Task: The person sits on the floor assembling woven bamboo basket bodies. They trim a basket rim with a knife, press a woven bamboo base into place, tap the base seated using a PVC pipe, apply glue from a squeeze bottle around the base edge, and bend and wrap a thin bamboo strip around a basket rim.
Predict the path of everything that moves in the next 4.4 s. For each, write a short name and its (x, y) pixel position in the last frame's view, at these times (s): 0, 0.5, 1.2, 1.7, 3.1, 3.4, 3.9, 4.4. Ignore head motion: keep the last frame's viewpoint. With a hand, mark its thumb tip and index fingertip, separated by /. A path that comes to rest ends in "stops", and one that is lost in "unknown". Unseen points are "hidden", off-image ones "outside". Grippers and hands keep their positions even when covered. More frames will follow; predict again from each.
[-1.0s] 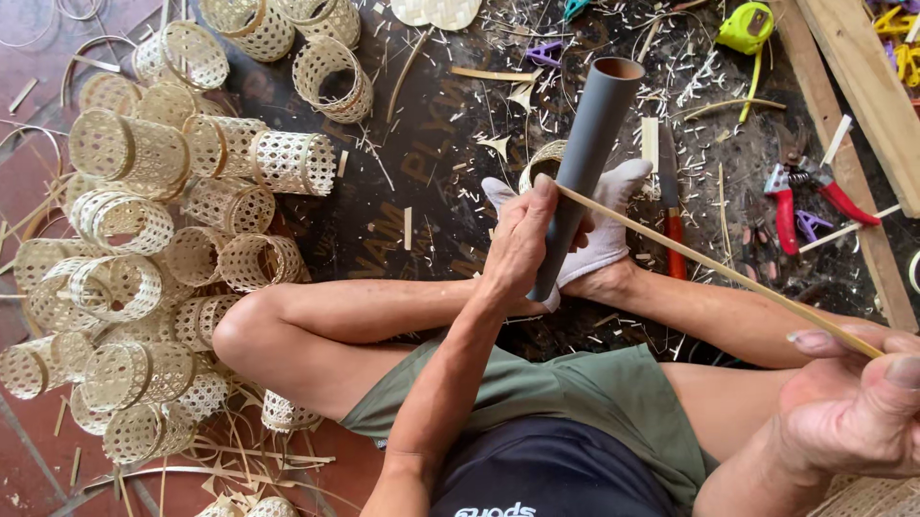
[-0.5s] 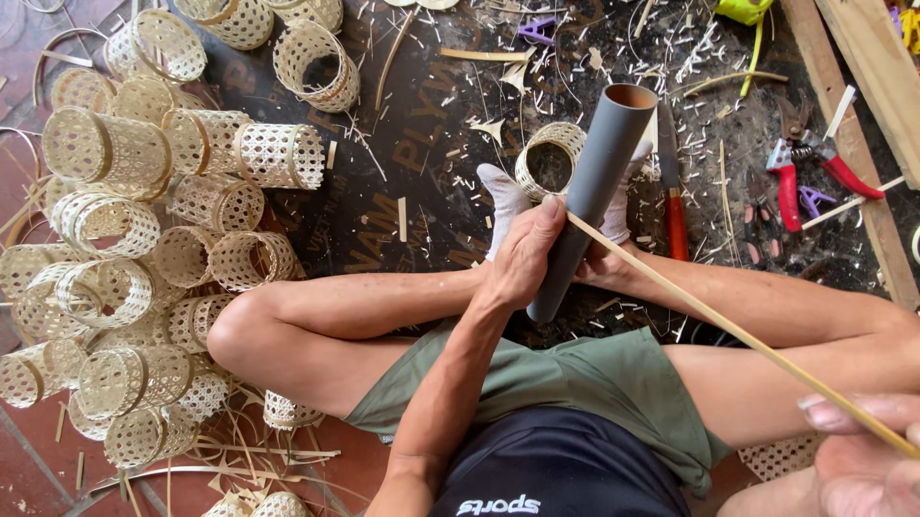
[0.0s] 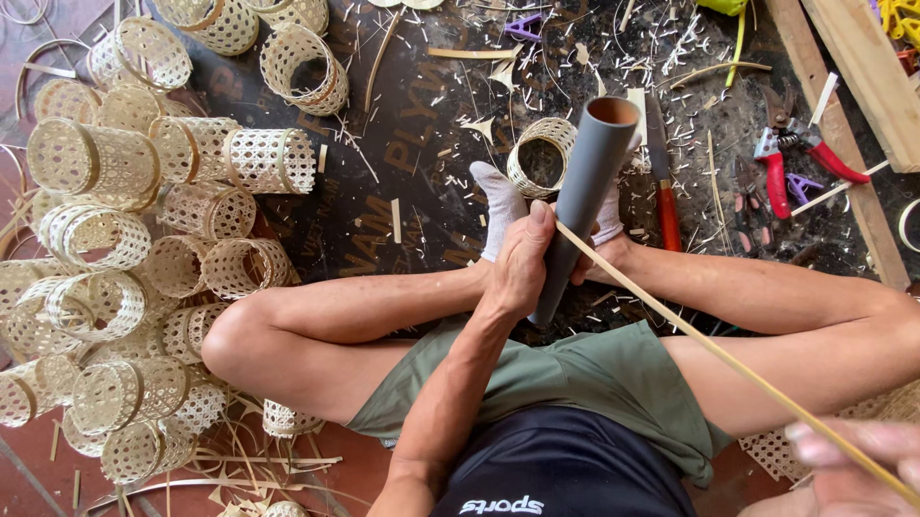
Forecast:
gray PVC pipe: (581, 208) (629, 256) (596, 124) (589, 212) (629, 247) (570, 153) (583, 253) (525, 144)
long thin bamboo strip: (712, 346) (697, 254) (747, 153) (643, 104) (691, 198) (663, 142) (668, 214) (581, 64)
left hand: (536, 206)/(587, 236) (566, 262)/(627, 280) (555, 98)/(609, 150) (631, 191)/(587, 213) (623, 219)/(591, 255) (570, 148)/(546, 172) (591, 263)/(579, 252) (507, 141)/(521, 158)
right hand: (903, 451)/(855, 435) (872, 93)/(851, 109) (856, 164)/(821, 140) (633, 7)/(624, 44) (715, 92)/(683, 94) (720, 153)/(703, 140) (675, 105)/(653, 119) (766, 192)/(749, 184)

